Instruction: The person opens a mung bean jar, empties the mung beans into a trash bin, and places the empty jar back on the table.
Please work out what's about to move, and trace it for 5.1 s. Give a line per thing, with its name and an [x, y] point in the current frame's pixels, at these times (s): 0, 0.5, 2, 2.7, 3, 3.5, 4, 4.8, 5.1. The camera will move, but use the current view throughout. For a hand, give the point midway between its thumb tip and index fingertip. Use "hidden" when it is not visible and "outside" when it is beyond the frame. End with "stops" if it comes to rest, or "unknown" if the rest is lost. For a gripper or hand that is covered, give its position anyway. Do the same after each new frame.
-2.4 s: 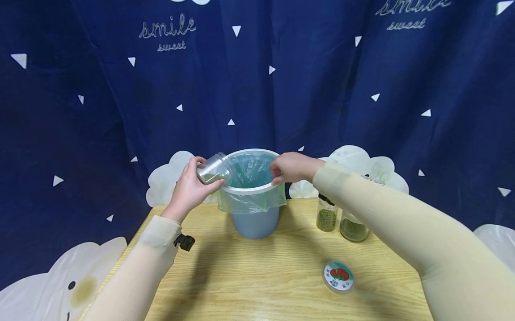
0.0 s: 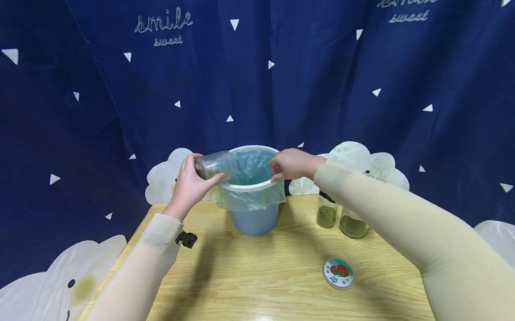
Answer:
clear open plastic jar: [216, 166] [216, 166] [216, 167] [218, 166] [218, 165] [220, 165] [226, 164] [236, 164] [237, 165]
left hand: [215, 165] [216, 164] [213, 164] [214, 160] [216, 160] [219, 158] [226, 156] [239, 158] [240, 160]

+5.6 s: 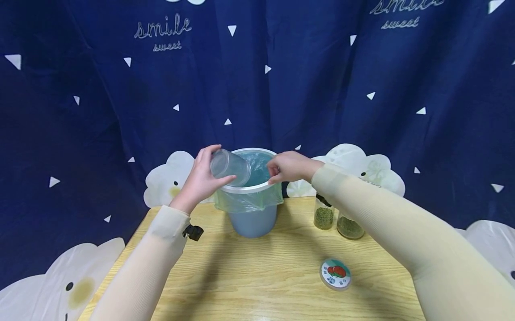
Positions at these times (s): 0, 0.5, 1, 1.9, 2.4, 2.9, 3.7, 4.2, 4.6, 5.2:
clear open plastic jar: [231, 168] [228, 169] [223, 172] [213, 182] [211, 188] [209, 198] [208, 216] [210, 231] [214, 241] [220, 254]
left hand: [230, 162] [225, 165] [221, 173] [212, 185] [211, 191] [211, 202] [213, 221] [215, 236] [219, 245] [224, 257]
right hand: [274, 182] [274, 182] [275, 181] [274, 182] [276, 181] [289, 186] [306, 213] [315, 233] [316, 245] [318, 259]

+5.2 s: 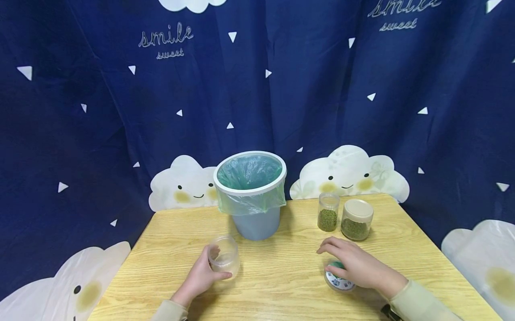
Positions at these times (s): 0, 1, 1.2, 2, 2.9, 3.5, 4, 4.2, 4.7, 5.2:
clear open plastic jar: [224, 256] [226, 262] [226, 262] [224, 259] [214, 250] stops
left hand: [227, 260] [230, 265] [229, 265] [227, 263] [217, 252] [215, 253] [216, 254] [216, 254] [215, 254] [207, 251]
right hand: [321, 260] [324, 264] [324, 264] [325, 266] [326, 266] [327, 267] [329, 269] stops

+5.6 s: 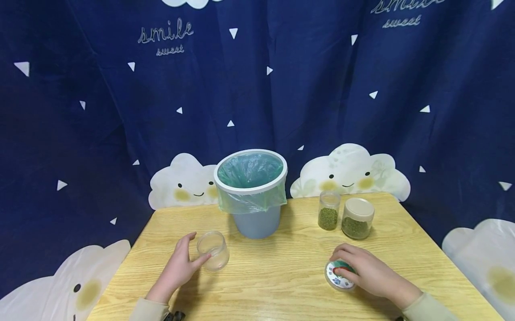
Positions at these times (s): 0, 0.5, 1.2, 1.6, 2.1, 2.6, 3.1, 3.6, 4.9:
left hand: [205, 242] [217, 243] [237, 245] [244, 247] [251, 249] [255, 253] [256, 255] [258, 258] [255, 247]
right hand: [334, 267] [339, 257] [354, 230] [364, 210] [363, 203] [356, 204] [353, 206] [352, 206] [356, 204]

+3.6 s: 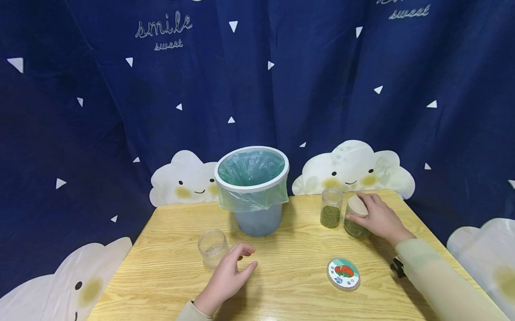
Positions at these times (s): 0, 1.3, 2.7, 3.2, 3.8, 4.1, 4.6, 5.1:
mung bean jar with beige lid: [359, 216] [361, 215] [332, 204] [316, 211] [303, 224] [299, 235] [298, 241] [297, 242]
left hand: [258, 257] [256, 247] [273, 217] [281, 215] [289, 223] [295, 236] [301, 247] [302, 247]
right hand: [355, 204] [359, 202] [329, 191] [313, 198] [299, 212] [296, 222] [293, 231] [292, 233]

